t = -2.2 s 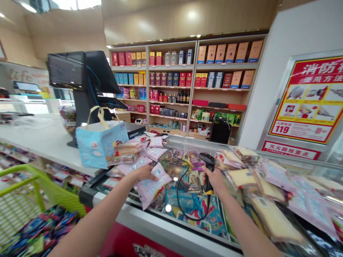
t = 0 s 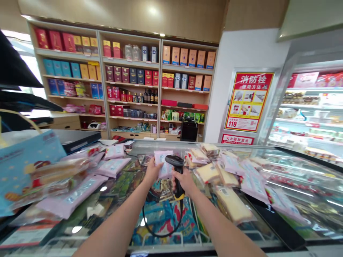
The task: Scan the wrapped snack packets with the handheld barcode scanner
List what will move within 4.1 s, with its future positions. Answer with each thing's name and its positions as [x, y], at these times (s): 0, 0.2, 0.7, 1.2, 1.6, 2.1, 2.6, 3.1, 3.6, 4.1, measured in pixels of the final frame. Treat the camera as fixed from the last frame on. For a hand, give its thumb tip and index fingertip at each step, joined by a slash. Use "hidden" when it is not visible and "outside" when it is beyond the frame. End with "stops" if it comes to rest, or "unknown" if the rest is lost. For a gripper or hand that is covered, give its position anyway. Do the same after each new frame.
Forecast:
black and yellow barcode scanner: [177, 172] [190, 169] [224, 166] [220, 169] [180, 169] [172, 176] [171, 176] [165, 180] stops
pink snack packet: [163, 163] [176, 161] [204, 165] [230, 170] stops
pink snack packet: [113, 167] [113, 167] [113, 167] [113, 167] [113, 167] [124, 164] [135, 161] [143, 160] stops
left hand: [165, 162]/[160, 158] [177, 159]/[172, 156] unknown
right hand: [169, 171]/[172, 172] [182, 167]/[185, 168] [216, 163]/[218, 164] [211, 165]/[213, 168] [172, 165]/[178, 172] [163, 174]/[167, 180] [162, 175]/[167, 176] [157, 182]/[162, 182] stops

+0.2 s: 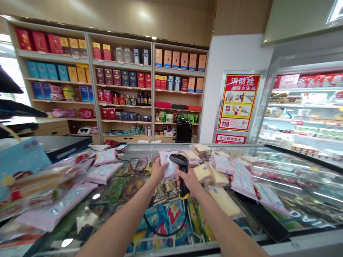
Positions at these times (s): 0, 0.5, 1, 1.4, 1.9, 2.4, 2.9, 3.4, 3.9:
black and yellow barcode scanner: [182, 171] [215, 167] [211, 170] [172, 171] [164, 179] [163, 179] [156, 183] stops
pink snack packet: [169, 163] [196, 167] [222, 170] stops
pink snack packet: [102, 173] [102, 173] [102, 173] [102, 173] [114, 169] [126, 166] [134, 164] stops
right hand: [173, 170]/[177, 171] [207, 163]/[209, 165] [202, 167]/[205, 168] [163, 169]/[169, 175] [155, 178]/[160, 183] [154, 179]/[159, 179] [148, 186]/[154, 186] stops

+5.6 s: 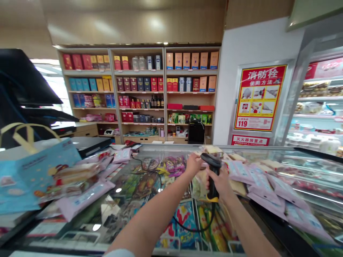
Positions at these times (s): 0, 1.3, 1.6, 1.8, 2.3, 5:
black and yellow barcode scanner: [213, 173] [179, 172] [178, 173] [177, 174] [168, 183] [206, 170]
pink snack packet: [109, 170] hidden [138, 176] [143, 168] [151, 162] [257, 178]
right hand: [203, 168]/[208, 171] [170, 171]/[177, 174] [169, 173]/[175, 174] [168, 174]/[173, 175] [160, 185]/[165, 185] [195, 166]/[200, 171]

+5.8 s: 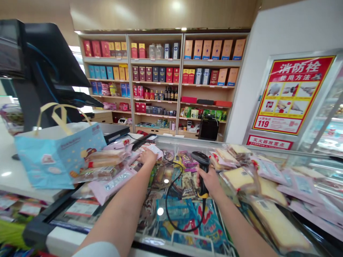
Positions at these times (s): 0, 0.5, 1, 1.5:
black and yellow barcode scanner: [203, 169] [200, 171] [197, 174] [192, 180]
pink snack packet: [152, 151] [152, 156] [159, 155] [167, 156]
left hand: [157, 155]/[147, 149] [153, 152]/[147, 153] [159, 157]/[157, 157] [167, 159]/[164, 157]
right hand: [194, 166]/[198, 169] [191, 169]/[196, 170] [189, 173]/[192, 173] [184, 180]/[188, 180]

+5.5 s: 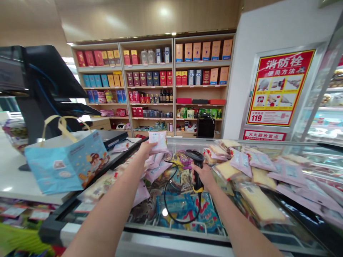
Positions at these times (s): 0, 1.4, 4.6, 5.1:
pink snack packet: [158, 141] [176, 155] [248, 160] [248, 160]
pink snack packet: hidden hidden [156, 155] [184, 162]
left hand: [158, 141]/[155, 140] [179, 163]/[177, 158] [157, 153]/[153, 152] [186, 162]/[184, 159]
right hand: [189, 164]/[192, 166] [184, 170]/[188, 173] [187, 168]/[191, 173] [193, 166]/[191, 164]

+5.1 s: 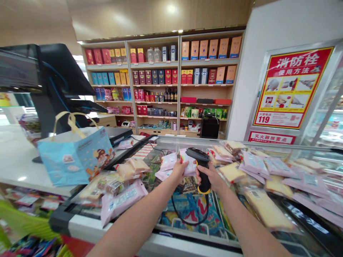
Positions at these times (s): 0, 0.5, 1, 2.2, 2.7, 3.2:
black and yellow barcode scanner: [201, 166] [198, 168] [197, 174] [205, 165] [252, 162] [251, 165]
pink snack packet: [188, 161] [173, 153] [171, 152] [184, 151] [226, 158] [279, 166]
left hand: [190, 161]/[188, 158] [172, 154]/[170, 153] [168, 152]/[167, 150] [180, 153]/[179, 151] unknown
right hand: [197, 166]/[195, 164] [192, 168]/[194, 170] [190, 173]/[195, 176] [197, 163]/[201, 166] [244, 157]/[244, 162] [240, 160]/[242, 165]

